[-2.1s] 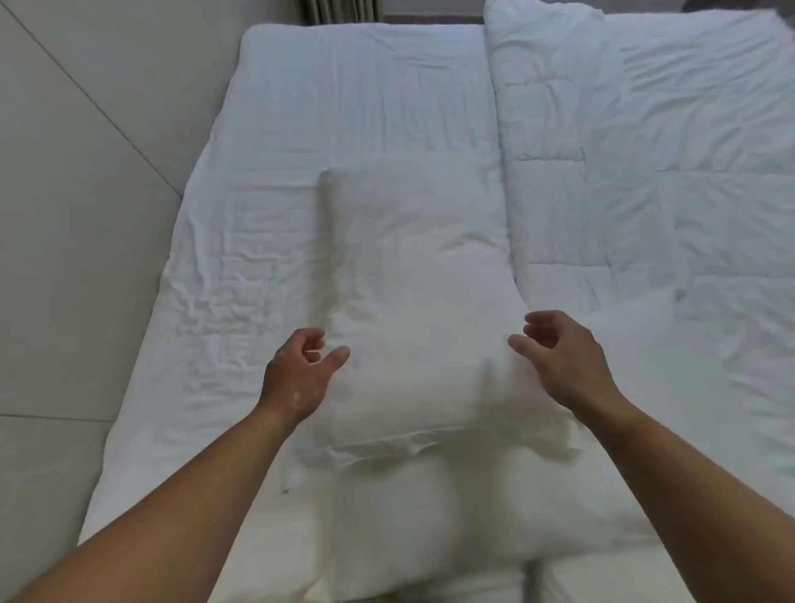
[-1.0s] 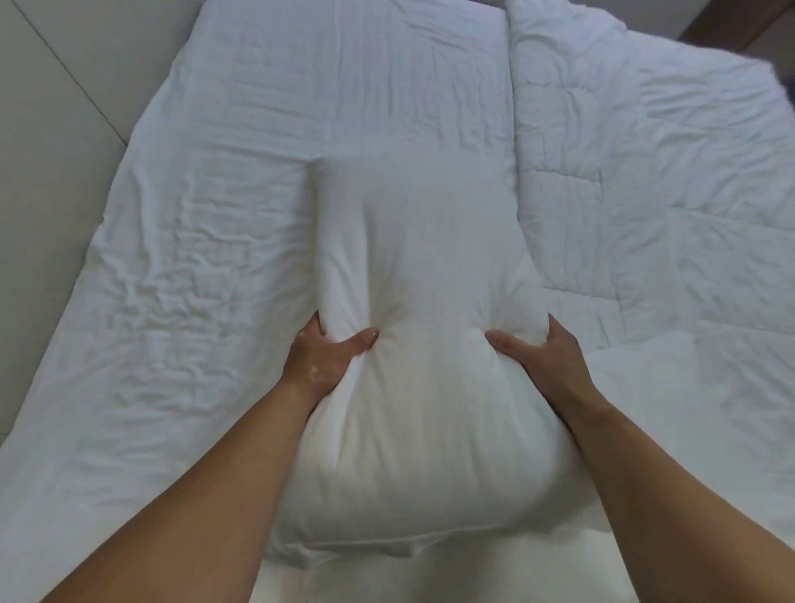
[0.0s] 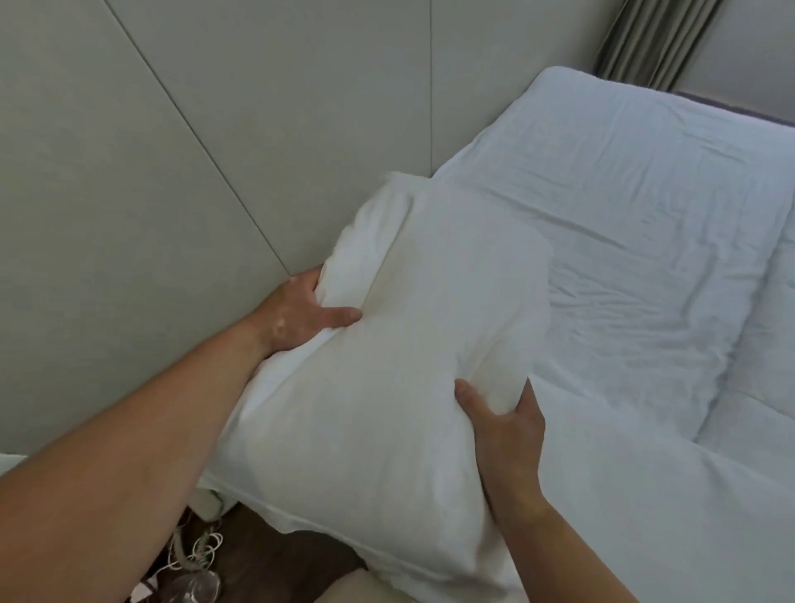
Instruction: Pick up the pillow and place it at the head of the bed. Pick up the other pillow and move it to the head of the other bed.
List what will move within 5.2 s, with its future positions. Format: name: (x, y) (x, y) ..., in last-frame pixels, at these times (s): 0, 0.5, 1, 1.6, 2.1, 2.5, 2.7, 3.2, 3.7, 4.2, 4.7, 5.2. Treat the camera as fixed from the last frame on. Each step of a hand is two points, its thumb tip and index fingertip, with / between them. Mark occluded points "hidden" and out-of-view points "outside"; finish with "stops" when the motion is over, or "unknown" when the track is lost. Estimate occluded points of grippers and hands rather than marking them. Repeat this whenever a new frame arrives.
white pillow: (400, 367) (344, 325) (346, 320) (327, 326) (330, 338) (330, 338) (316, 314) (296, 300) (288, 285) (315, 286) (312, 286) (291, 273)
left hand: (361, 315)/(354, 278) (320, 292)/(319, 262) (302, 325)/(296, 289) (307, 327)/(300, 287) (272, 356)/(261, 322) (263, 347)/(259, 328) (251, 329)/(245, 303) (238, 300)/(219, 279) (229, 293)/(211, 273) (263, 282)/(243, 241) (242, 275)/(229, 259) (236, 278)/(216, 265)
right hand: (456, 383)/(479, 363) (366, 354)/(392, 342) (349, 376)/(371, 383) (338, 275)/(309, 253) (349, 276)/(349, 260) (356, 259)/(359, 248) (351, 238)/(352, 224) (326, 224)/(332, 211) (318, 209)/(325, 192) (379, 204)/(345, 169) (356, 189)/(349, 174) (363, 201)/(353, 162)

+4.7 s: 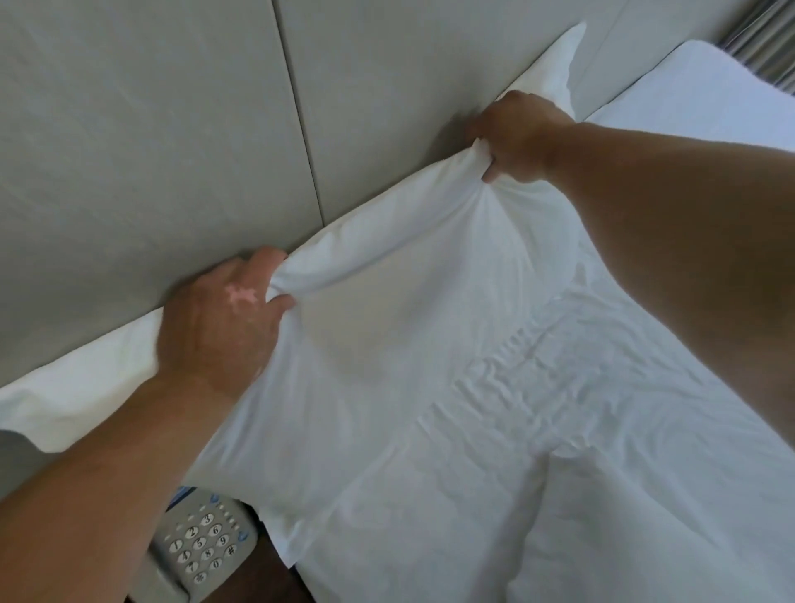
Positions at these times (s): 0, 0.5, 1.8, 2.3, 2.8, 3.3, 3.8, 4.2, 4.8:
white pillow: (379, 317) (378, 324) (717, 453) hidden hidden hidden hidden hidden hidden
white pillow: (609, 541) (609, 541) outside outside outside outside hidden hidden hidden
left hand: (285, 303)/(266, 272) (283, 327)/(244, 287) outside outside outside unknown
right hand: (491, 180)/(482, 148) (537, 223)/(534, 142) outside outside outside unknown

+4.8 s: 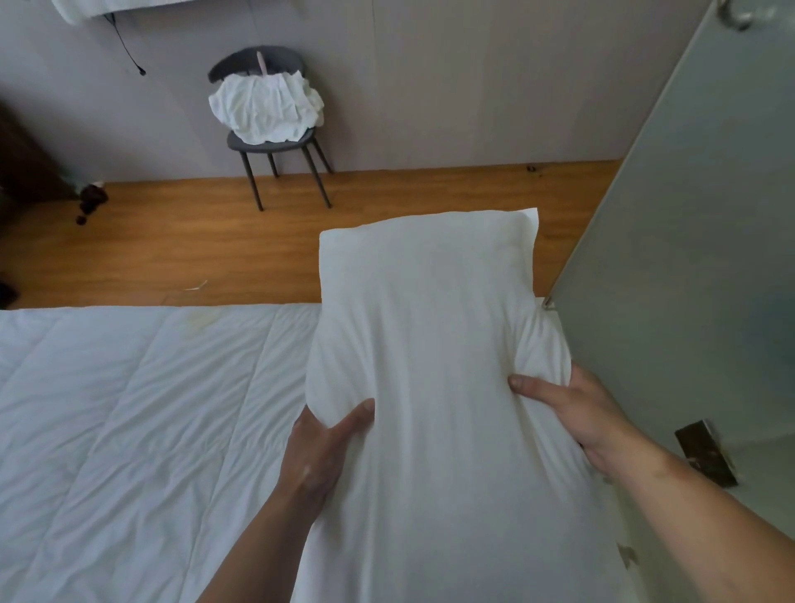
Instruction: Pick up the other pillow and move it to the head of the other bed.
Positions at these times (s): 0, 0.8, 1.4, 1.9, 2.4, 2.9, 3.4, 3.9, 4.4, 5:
white pillow: (443, 398) (425, 160) (336, 82) (260, 74) (143, 83) (12, 100) outside outside outside outside
left hand: (375, 403)/(346, 379) (383, 154)/(362, 170) (305, 93)/(293, 105) (241, 82)/(224, 103) (123, 94)/(110, 119) outside outside outside outside outside
right hand: (507, 384)/(515, 356) (465, 143)/(464, 138) (360, 50)/(361, 70) (275, 39)/(272, 67) (149, 48)/(150, 66) (20, 77)/(21, 85) outside outside outside outside

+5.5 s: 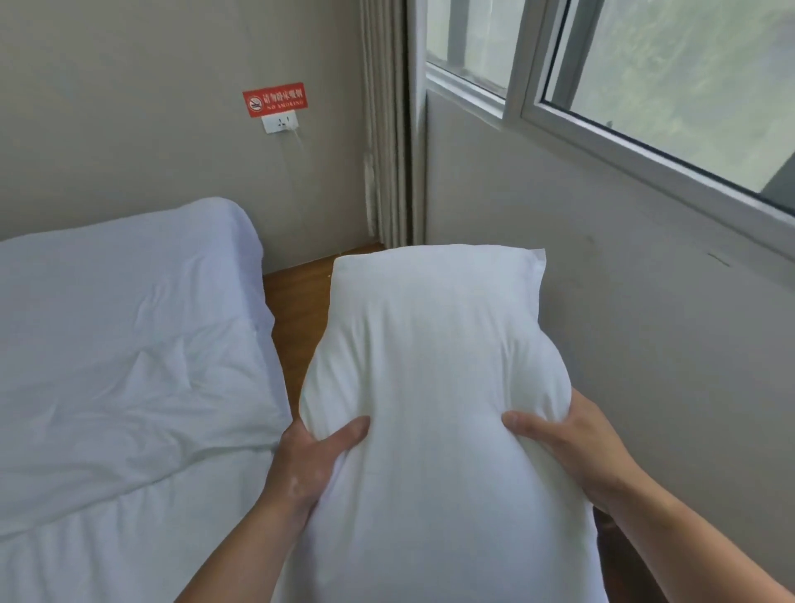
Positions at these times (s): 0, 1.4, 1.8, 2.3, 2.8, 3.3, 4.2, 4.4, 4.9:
white pillow: (437, 420) (239, 168) (199, 139) (129, 145) (104, 177) (122, 214) (140, 222) (135, 214) (118, 169)
left hand: (371, 419)/(343, 398) (208, 181)/(192, 189) (173, 140)/(151, 167) (106, 155)/(95, 175) (97, 191)/(90, 205) (112, 222)/(81, 240) (107, 223)/(109, 231) (100, 217)/(100, 223) (71, 167)/(66, 170)
right hand: (505, 424)/(513, 391) (263, 152)/(263, 145) (218, 125)/(213, 121) (139, 127)/(127, 119) (103, 158)/(88, 158) (127, 201)/(118, 207) (171, 201)/(171, 206) (165, 192)/(169, 197) (145, 149)/(158, 155)

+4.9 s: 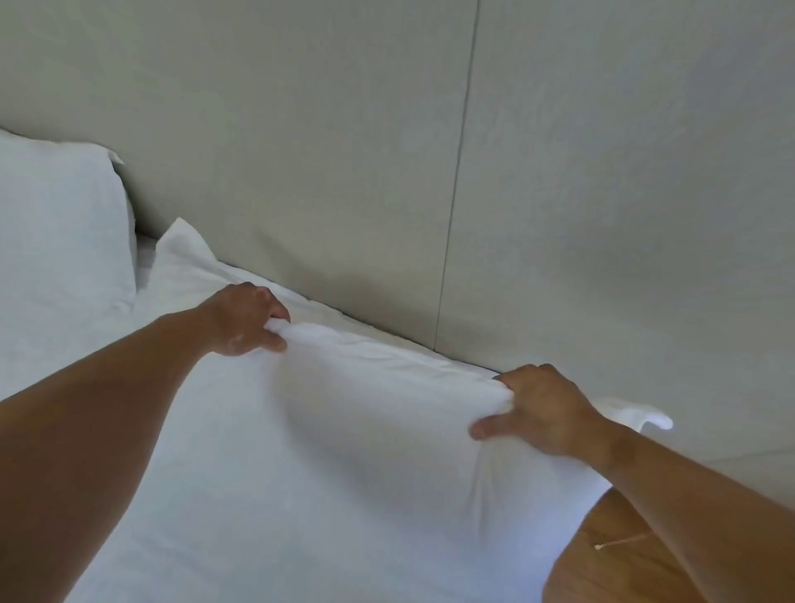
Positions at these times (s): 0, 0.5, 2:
white pillow: (366, 435) (386, 342) (359, 339)
left hand: (288, 349)/(281, 337) (320, 257)/(313, 243) (264, 248)/(262, 219)
right hand: (464, 435)/(485, 418) (463, 329)/(492, 311) (466, 333)/(477, 281)

